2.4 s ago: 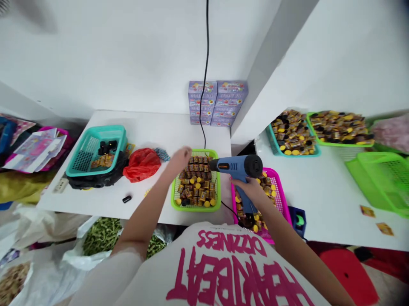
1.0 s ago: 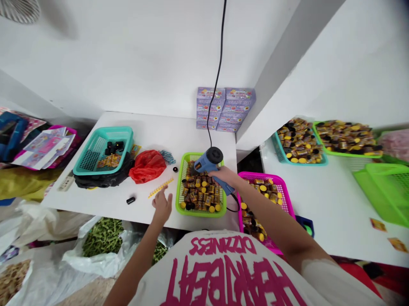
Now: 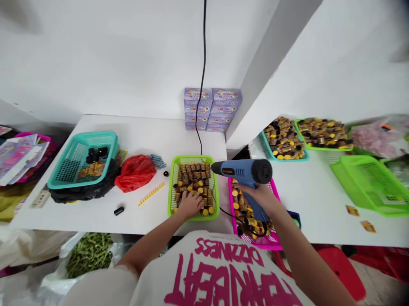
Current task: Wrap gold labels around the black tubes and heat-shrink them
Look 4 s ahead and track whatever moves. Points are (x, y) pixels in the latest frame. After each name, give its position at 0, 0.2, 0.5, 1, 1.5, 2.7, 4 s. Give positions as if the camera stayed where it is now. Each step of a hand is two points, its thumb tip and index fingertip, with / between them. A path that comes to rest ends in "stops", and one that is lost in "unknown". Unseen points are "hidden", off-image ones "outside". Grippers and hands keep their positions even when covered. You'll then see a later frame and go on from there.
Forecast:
blue heat gun: (245, 172) (221, 167) (206, 169) (248, 177) (241, 171) (253, 181) (256, 172)
left hand: (203, 201)/(203, 198) (192, 209)/(194, 202) (168, 201)/(166, 192) unknown
right hand: (238, 186)/(243, 191) (218, 182)/(223, 186) (208, 182)/(212, 185) (243, 194)/(247, 198) (236, 186)/(240, 190) (246, 195)/(249, 200) (249, 186)/(251, 191)

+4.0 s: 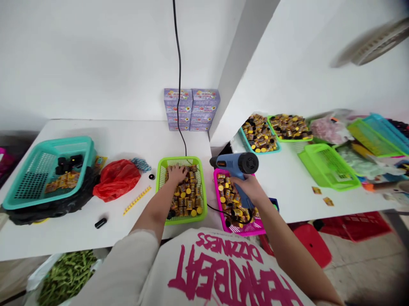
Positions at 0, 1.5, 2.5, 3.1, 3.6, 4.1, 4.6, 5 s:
blue heat gun: (236, 165) (225, 166) (246, 159) (214, 166) (223, 173) (230, 171) (211, 187) (200, 200)
lime green plastic basket: (181, 190) (181, 190) (181, 190) (181, 190) (182, 191) (176, 202) (174, 200) (176, 204)
pile of gold-labelled black tubes: (184, 192) hidden (183, 192) (183, 193) (182, 193) (177, 198) (173, 195) (175, 200)
right hand: (231, 178)/(234, 183) (222, 181)/(224, 184) (238, 174)/(241, 180) (216, 182)/(218, 184) (223, 187)/(226, 189) (229, 191)/(235, 194) (215, 207)/(218, 205) (209, 219)/(209, 216)

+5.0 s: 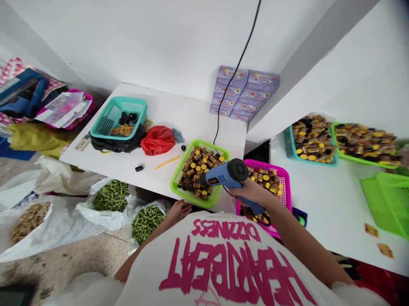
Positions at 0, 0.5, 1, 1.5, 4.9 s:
blue heat gun: (227, 174) (225, 170) (231, 169) (218, 179) (208, 131)
left hand: (187, 197)/(188, 197) (188, 193)/(189, 192) (184, 191)/(185, 189) (152, 204)/(153, 204) unknown
right hand: (231, 192)/(232, 190) (231, 190)/(232, 190) (229, 188)/(231, 190) (222, 198)/(225, 199) (264, 222)/(261, 221)

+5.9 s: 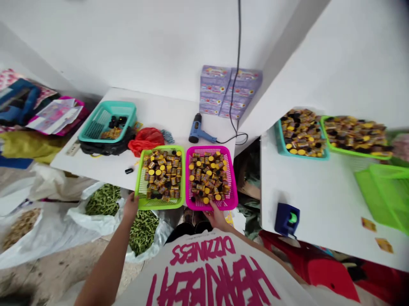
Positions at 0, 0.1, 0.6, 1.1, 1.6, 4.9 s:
blue heat gun: (197, 130) (197, 130) (197, 130) (197, 130) (197, 130) (166, 135)
lime green plastic basket: (161, 177) (161, 180) (151, 205) (153, 198) (154, 202) (151, 184)
pile of gold-labelled black tubes: (162, 173) (162, 177) (152, 199) (154, 194) (154, 196) (150, 181)
left hand: (140, 194)/(137, 193) (141, 201)/(138, 199) (127, 221)/(126, 213) (133, 211)/(132, 210) (131, 203)/(130, 204) (158, 289)/(161, 283)
right hand: (209, 201)/(207, 200) (201, 207)/(200, 206) (174, 221)/(176, 216) (175, 211)/(178, 203) (180, 208)/(182, 197) (172, 146)/(178, 145)

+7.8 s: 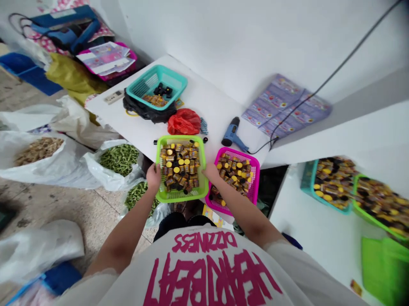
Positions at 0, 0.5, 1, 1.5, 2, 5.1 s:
lime green plastic basket: (181, 167) (200, 168) (228, 169) (213, 137) (207, 128) (210, 158)
pink plastic basket: (233, 181) (233, 181) (220, 170) (208, 161) (211, 159) hidden
pile of gold-labelled black tubes: (180, 166) (200, 165) (236, 171) (223, 147) (217, 141) hidden
left hand: (160, 164)/(159, 165) (178, 152)/(177, 149) (217, 150)/(214, 151) (214, 128)/(212, 125) (209, 122)/(207, 119) (183, 169)/(180, 168)
right hand: (200, 167)/(202, 164) (218, 175)/(218, 175) unknown

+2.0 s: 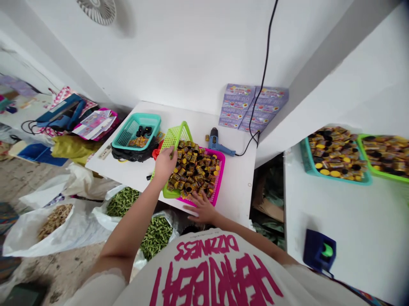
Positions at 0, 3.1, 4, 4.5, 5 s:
lime green plastic basket: (174, 158) (196, 178) outside outside (363, 220)
left hand: (175, 151)/(175, 148) (178, 196)/(176, 196) unknown
right hand: (190, 211)/(188, 199) (217, 180)/(216, 174) (404, 218)/(393, 216) (382, 237)/(379, 241) (267, 182)/(269, 177)

